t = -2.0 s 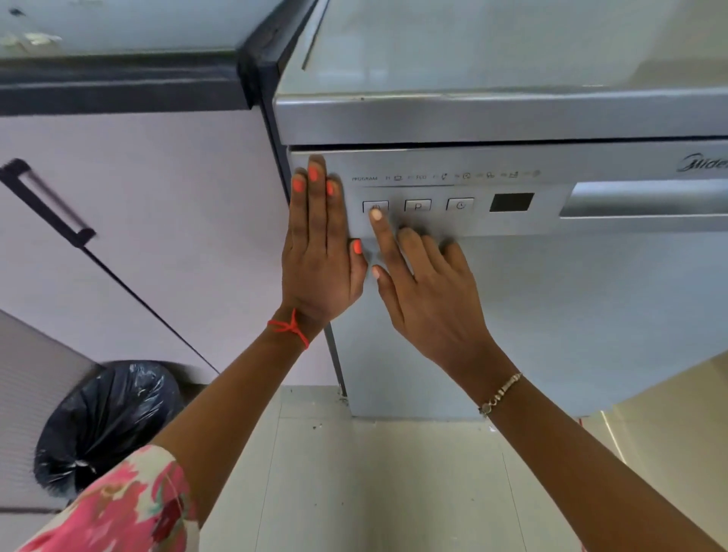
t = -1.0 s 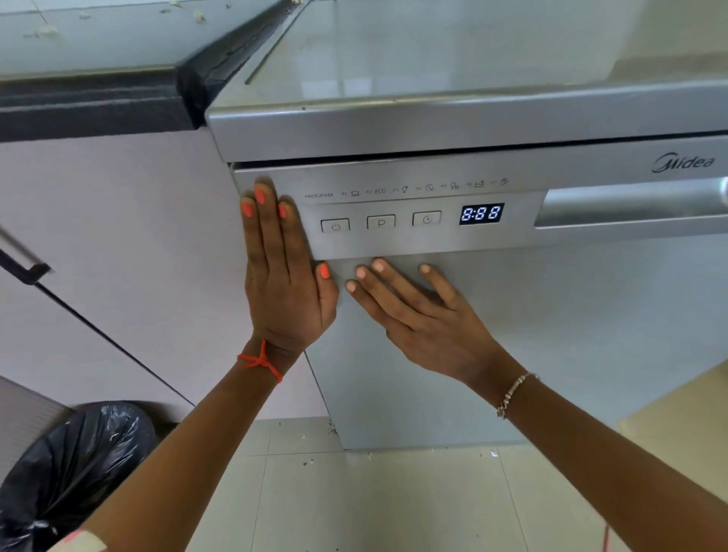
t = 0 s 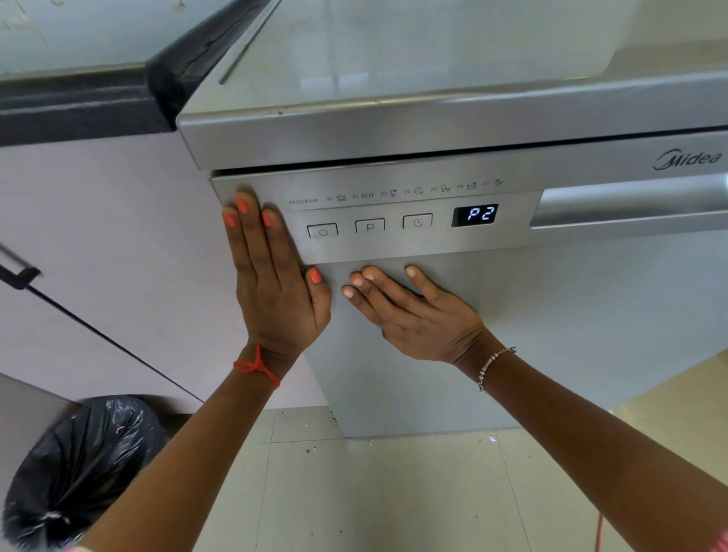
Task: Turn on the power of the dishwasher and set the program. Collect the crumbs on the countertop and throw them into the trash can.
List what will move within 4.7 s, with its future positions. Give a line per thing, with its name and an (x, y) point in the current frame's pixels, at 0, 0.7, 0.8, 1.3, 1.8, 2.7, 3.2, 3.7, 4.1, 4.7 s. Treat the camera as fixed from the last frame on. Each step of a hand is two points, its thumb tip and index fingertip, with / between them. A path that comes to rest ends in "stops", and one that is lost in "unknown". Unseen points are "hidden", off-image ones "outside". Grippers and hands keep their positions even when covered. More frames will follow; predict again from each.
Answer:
left hand: (309, 261)/(261, 211) (314, 273)/(254, 206) (308, 294)/(255, 206) outside/(32, 92) outside outside outside outside outside outside
right hand: (379, 306)/(350, 278) (381, 330)/(353, 279) (361, 348)/(349, 290) outside/(186, 33) outside outside outside outside outside outside

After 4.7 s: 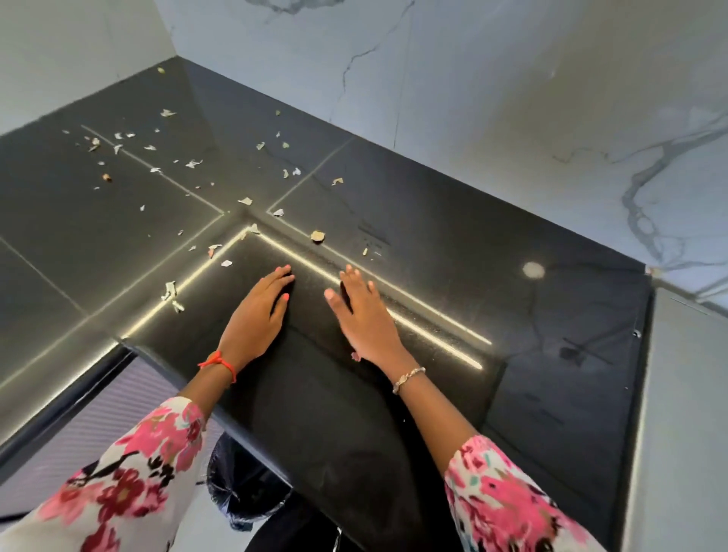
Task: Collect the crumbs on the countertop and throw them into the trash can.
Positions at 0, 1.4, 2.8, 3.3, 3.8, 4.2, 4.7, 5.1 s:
larger bunch of pale peel crumbs: (313, 256) (277, 252) (267, 231) (278, 225) (275, 235) (280, 241) (262, 225) (263, 225)
left hand: (288, 293)/(293, 274) (144, 267)/(158, 250) (130, 258)/(146, 243) (160, 196)/(163, 184) (161, 191)/(159, 178) stops
right hand: (328, 293)/(342, 269) (275, 265)/(300, 239) (220, 287)/(210, 265) (315, 178)/(335, 161) (265, 148)/(280, 134) (250, 130)/(264, 116) (244, 110)/(254, 98) (201, 165)/(210, 147)

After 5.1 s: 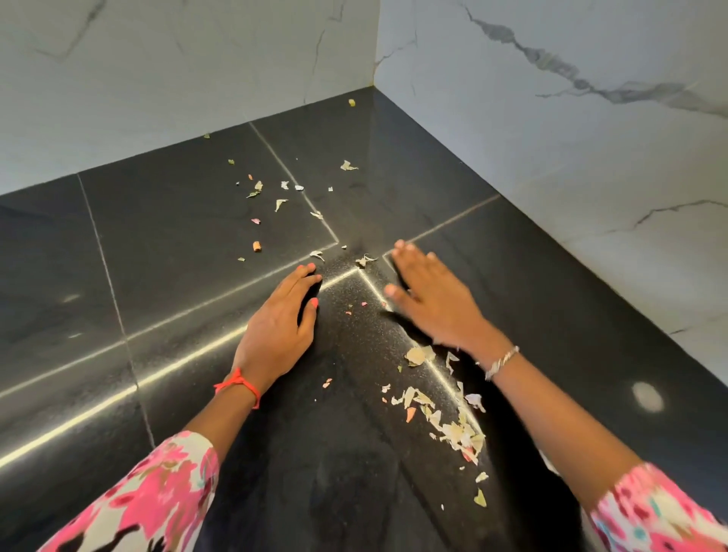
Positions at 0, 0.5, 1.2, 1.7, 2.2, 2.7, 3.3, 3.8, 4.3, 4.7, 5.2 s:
larger bunch of pale peel crumbs: (441, 404) (427, 389) (433, 400) (447, 405) (419, 411) (400, 426) (416, 477) (309, 490) (262, 478) (236, 484) (192, 472)
left hand: (315, 296)/(320, 269) (304, 293)/(298, 256) (388, 362)/(382, 320) (317, 361)/(323, 322) (318, 356)/(327, 323) (312, 351)/(323, 341) (311, 411)/(330, 410) (329, 439)/(344, 452) (271, 435)/(264, 449) (249, 438)/(235, 454) (202, 424)/(191, 435)
right hand: (387, 289)/(395, 246) (328, 265)/(325, 234) (476, 344)/(468, 316) (516, 447)/(568, 433) (430, 368)/(475, 335) (373, 432)/(391, 381) (414, 460)/(408, 439) (315, 498)/(282, 462) (358, 436)/(373, 386) (375, 476)/(452, 446) (267, 405)/(295, 357)

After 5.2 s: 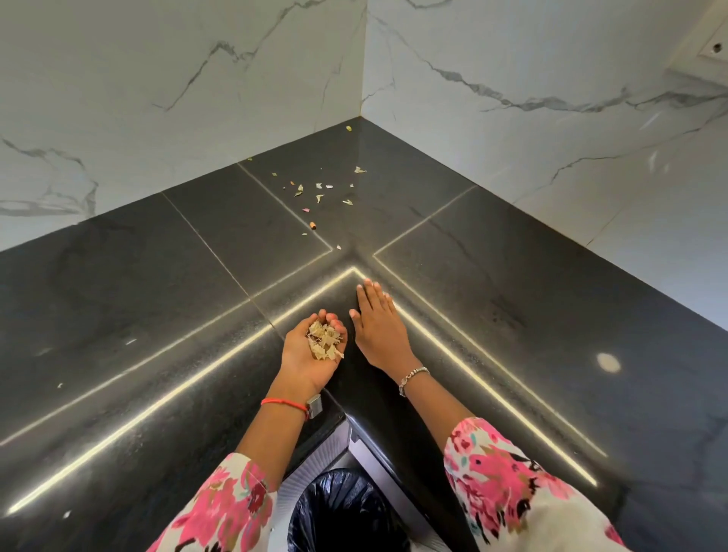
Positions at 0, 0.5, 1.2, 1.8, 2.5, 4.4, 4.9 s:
larger bunch of pale peel crumbs: (325, 340) (335, 364) (343, 390) (334, 408) (342, 480) (338, 549) (338, 549)
left hand: (324, 315)/(326, 311) (335, 335)/(336, 334) (351, 350)/(362, 348) (339, 370)/(343, 372) (350, 449)/(368, 446) (334, 522)/(331, 508) (336, 518)/(352, 517)
right hand: (353, 309)/(362, 282) (398, 379)/(387, 373) (347, 367)/(338, 360) (363, 373)/(354, 342) (375, 399)/(376, 359) (368, 532)/(366, 551) (362, 517)/(355, 513)

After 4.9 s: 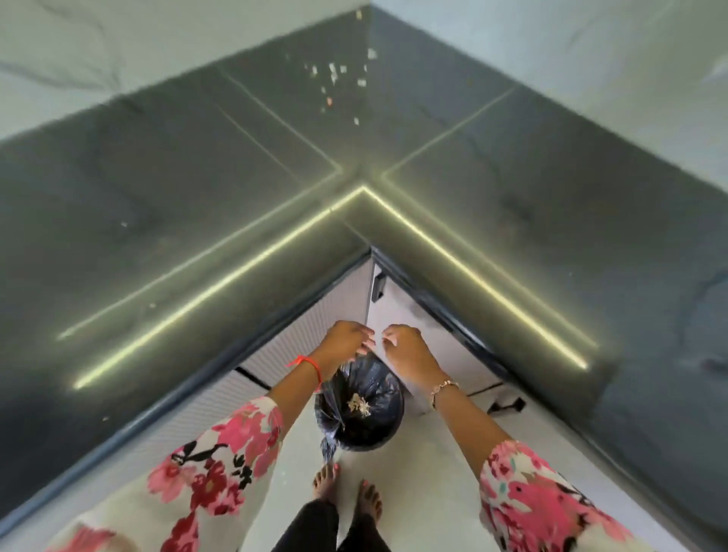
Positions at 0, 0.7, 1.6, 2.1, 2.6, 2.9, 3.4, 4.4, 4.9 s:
smaller bunch of colourful peel crumbs: (336, 75) (336, 75) (338, 119) (334, 92) (334, 96) (333, 89) (332, 109) (333, 107) (334, 99)
left hand: (365, 338)/(377, 339) (303, 130)/(311, 131) (277, 63)/(268, 51) (277, 62)/(267, 51) (277, 62)/(267, 51) (277, 63)/(267, 51) (278, 58)/(266, 50) (296, 49)/(295, 40) (307, 56)/(303, 40)
right hand: (386, 340)/(380, 342) (379, 129)/(375, 131) (350, 31)/(352, 19) (364, 37)/(358, 32) (360, 46)/(368, 35) (342, 59)/(351, 54) (340, 60)/(346, 48) (350, 56)/(347, 46) (348, 56)/(348, 46)

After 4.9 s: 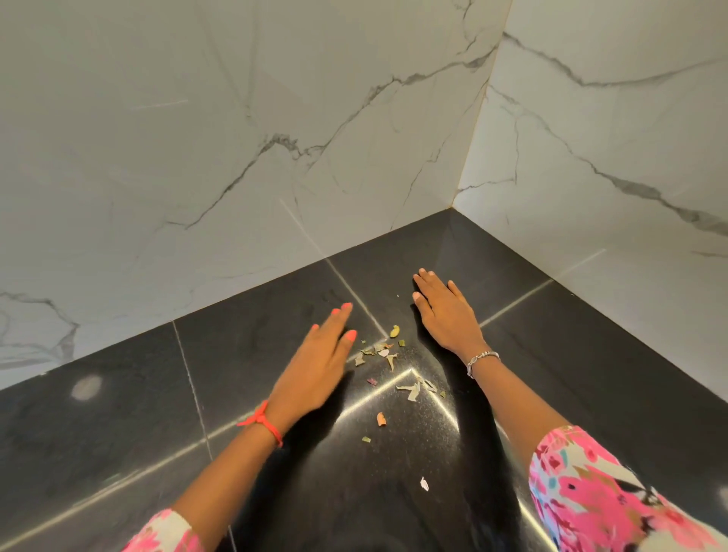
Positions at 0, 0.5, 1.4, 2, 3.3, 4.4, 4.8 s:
smaller bunch of colourful peel crumbs: (389, 362) (380, 408) (383, 426) hidden (284, 473) outside outside
left hand: (354, 331)/(352, 296) (321, 416)/(314, 383) (313, 410)/(314, 369) (306, 413)/(312, 368) (289, 436)/(291, 430) outside outside
right hand: (418, 294)/(418, 272) (386, 397)/(369, 387) (362, 424)/(399, 375) (391, 475)/(351, 426) (358, 406)/(352, 366) outside/(384, 516) outside

